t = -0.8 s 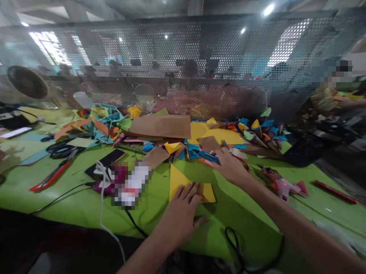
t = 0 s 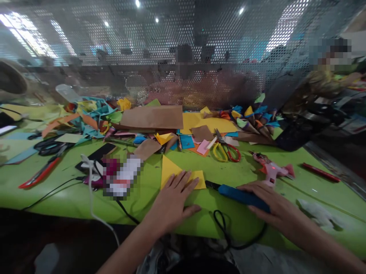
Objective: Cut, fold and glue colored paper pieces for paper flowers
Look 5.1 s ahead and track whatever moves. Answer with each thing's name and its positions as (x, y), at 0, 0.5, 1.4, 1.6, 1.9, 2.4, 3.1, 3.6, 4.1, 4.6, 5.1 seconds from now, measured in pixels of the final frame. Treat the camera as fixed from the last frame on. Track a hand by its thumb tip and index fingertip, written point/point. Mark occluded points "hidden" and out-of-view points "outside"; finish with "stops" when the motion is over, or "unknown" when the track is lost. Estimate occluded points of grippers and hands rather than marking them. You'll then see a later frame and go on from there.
yellow folded paper sheet: (177, 173) (177, 173) (176, 173) (176, 174) (176, 174) (176, 173) (183, 175) (184, 176) (183, 178) stops
blue utility knife: (239, 196) (239, 195) (232, 200) (231, 203) (243, 193) (236, 196) (229, 198) (222, 199) (218, 199) (209, 201) (202, 202)
right hand: (248, 204)/(238, 192) (246, 203)/(235, 191) (240, 210)/(230, 196) (241, 214)/(230, 200) (252, 205)/(243, 190) (242, 204)/(232, 192) (237, 205)/(227, 193) (230, 207)/(220, 195) (225, 205)/(216, 194) (214, 207)/(204, 196) (209, 209)/(199, 197)

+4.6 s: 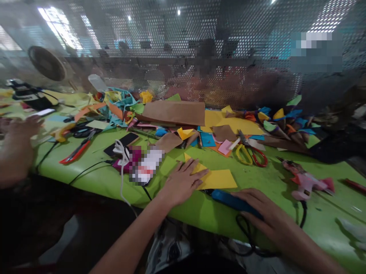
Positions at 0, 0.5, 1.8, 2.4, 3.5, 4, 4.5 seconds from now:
yellow folded paper sheet: (204, 175) (203, 175) (205, 182) (207, 160) (235, 128) (227, 138) (231, 136)
blue utility knife: (232, 202) (224, 202) (216, 138) (225, 143) stops
yellow paper strip: hidden hidden hidden (229, 136) (222, 130) stops
left hand: (201, 180)/(208, 170) (202, 180)/(208, 170) (209, 187)/(201, 168) (212, 153)/(206, 154) (234, 136)/(225, 120) (236, 157)/(229, 125) (234, 152)/(221, 125)
right hand: (239, 208)/(227, 196) (232, 210)/(221, 196) (222, 142)/(217, 134) (237, 130)/(235, 133) (240, 133)/(241, 139) (229, 137)/(241, 146) (235, 135)/(234, 141)

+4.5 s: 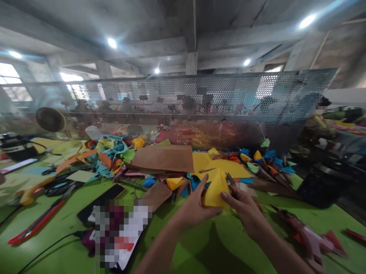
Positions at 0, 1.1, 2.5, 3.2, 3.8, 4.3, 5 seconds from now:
yellow folded paper sheet: (217, 190) (202, 249) (200, 241) (202, 243) (201, 244) (204, 240) (205, 239)
left hand: (223, 211)/(207, 175) (189, 245)/(187, 211) (177, 244)/(180, 233) (178, 248)/(182, 239) (177, 247)/(183, 240) (189, 265)/(201, 246) outside/(205, 254)
right hand: (220, 192)/(222, 196) (233, 259)/(211, 255) (213, 228)/(218, 234) (214, 231)/(217, 235) (213, 229)/(217, 232) (214, 228)/(216, 222) outside/(206, 263)

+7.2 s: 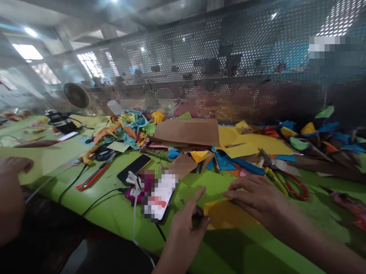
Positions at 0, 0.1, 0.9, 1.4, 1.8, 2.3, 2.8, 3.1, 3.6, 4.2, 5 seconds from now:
yellow folded paper sheet: (227, 213) (225, 211) (241, 230) (242, 228) (238, 212) (235, 211) (234, 212) (235, 211) (236, 210) (235, 209) (236, 213)
left hand: (203, 218)/(202, 188) (204, 219)/(204, 191) (194, 234)/(227, 217) (217, 241)/(235, 238) (213, 210)/(212, 220) (211, 210)/(210, 202) (210, 208)/(210, 197) (210, 208)/(212, 202) (229, 226)/(236, 213) (253, 263)/(245, 221) (206, 253)/(217, 226)
right hand: (235, 196)/(225, 197) (237, 196)/(221, 194) (261, 218)/(261, 229) (282, 244)/(256, 232) (264, 218)/(264, 223) (262, 216)/(249, 213) (263, 217)/(248, 212) (263, 217)/(247, 210) (263, 220)/(248, 211) (266, 250)/(244, 230) (280, 255)/(258, 233)

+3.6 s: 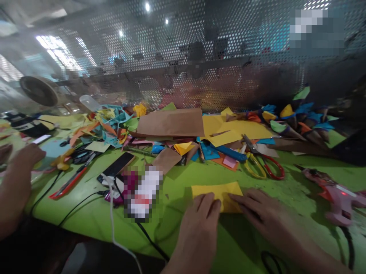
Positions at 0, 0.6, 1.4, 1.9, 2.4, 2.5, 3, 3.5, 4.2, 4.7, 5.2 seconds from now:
yellow folded paper sheet: (218, 197) (217, 196) (217, 200) (227, 203) (225, 183) (222, 163) (209, 156) (219, 180) (228, 160) (228, 170) (231, 178)
left hand: (211, 214)/(218, 201) (233, 245)/(226, 207) (190, 242)/(200, 216) (203, 225)/(206, 213) (199, 165)/(196, 153) (193, 149)/(190, 142) (192, 154)/(198, 147) (203, 171)/(204, 147) (206, 161)/(207, 154) (211, 179)/(220, 174) (221, 182)/(221, 173)
right hand: (243, 204)/(230, 196) (243, 232)/(225, 216) (256, 233)/(237, 216) (241, 209)/(231, 180) (240, 177)/(245, 179) (244, 157)/(246, 158) (231, 180)/(228, 181) (232, 167)/(230, 155) (244, 154)/(245, 148) (244, 157)/(239, 148) (244, 158)/(241, 153)

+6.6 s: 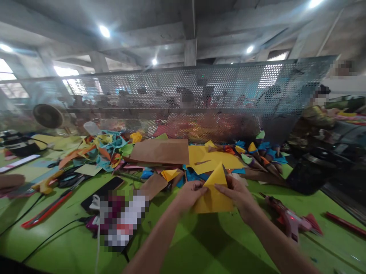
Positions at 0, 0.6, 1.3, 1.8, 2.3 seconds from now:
yellow folded paper sheet: (214, 193) (215, 203) (212, 210) (212, 207) (213, 204)
left hand: (212, 188)/(209, 192) (206, 190)/(203, 198) (206, 194)/(210, 199) (213, 188)/(217, 180) (207, 192)/(207, 198)
right hand: (214, 185)/(214, 178) (215, 182)/(215, 183) (209, 189)/(212, 190) unknown

